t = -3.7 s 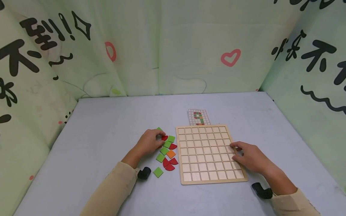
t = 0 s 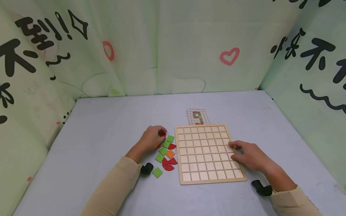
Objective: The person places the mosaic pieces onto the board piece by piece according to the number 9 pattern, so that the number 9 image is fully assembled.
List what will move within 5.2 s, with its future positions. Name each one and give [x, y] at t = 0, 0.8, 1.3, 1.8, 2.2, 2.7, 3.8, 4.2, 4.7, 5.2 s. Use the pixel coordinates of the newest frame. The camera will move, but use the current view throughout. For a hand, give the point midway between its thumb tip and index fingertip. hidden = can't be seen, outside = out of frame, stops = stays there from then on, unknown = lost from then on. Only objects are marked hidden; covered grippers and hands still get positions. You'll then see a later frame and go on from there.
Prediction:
red quarter-circle mosaic piece: [163, 134] [162, 135] [162, 135] [162, 134] [162, 134] [162, 133] [168, 133] [175, 133] [181, 133] [186, 132]
left hand: [171, 134] [169, 135] [168, 134] [169, 134] [169, 134] [169, 134] [175, 133] [182, 133] [188, 133] [193, 132]

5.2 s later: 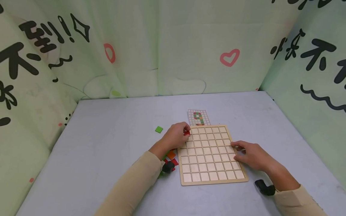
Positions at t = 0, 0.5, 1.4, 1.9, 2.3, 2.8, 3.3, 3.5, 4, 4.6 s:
red quarter-circle mosaic piece: [187, 133] [191, 133] [194, 134] [196, 134] [196, 134] [196, 134] [197, 135] stops
left hand: [194, 133] [197, 133] [201, 133] [202, 133] [202, 133] stops

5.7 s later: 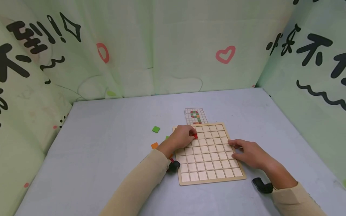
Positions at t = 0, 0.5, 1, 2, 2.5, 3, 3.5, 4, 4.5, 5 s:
left hand: [200, 135] [196, 133] [190, 132] [181, 137] [179, 137] [174, 137] [170, 137] [172, 137] [174, 137] [174, 136]

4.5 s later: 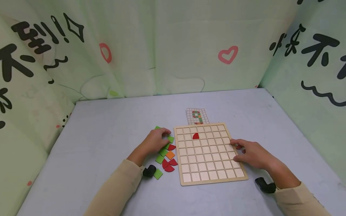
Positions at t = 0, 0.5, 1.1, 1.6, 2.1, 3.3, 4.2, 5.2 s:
green square mosaic piece: [171, 139] [171, 139] [171, 138] [171, 138] [172, 137] [190, 137] [202, 136] [203, 136]
left hand: [176, 137] [176, 137] [176, 137] [176, 137] [177, 136] [194, 137] [206, 136] [206, 136]

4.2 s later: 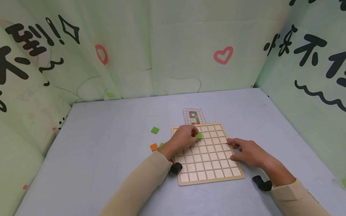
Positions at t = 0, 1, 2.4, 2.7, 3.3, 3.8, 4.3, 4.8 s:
left hand: [203, 135] [203, 135] [203, 135] [203, 134] [204, 134] [202, 133] [195, 131] [186, 133]

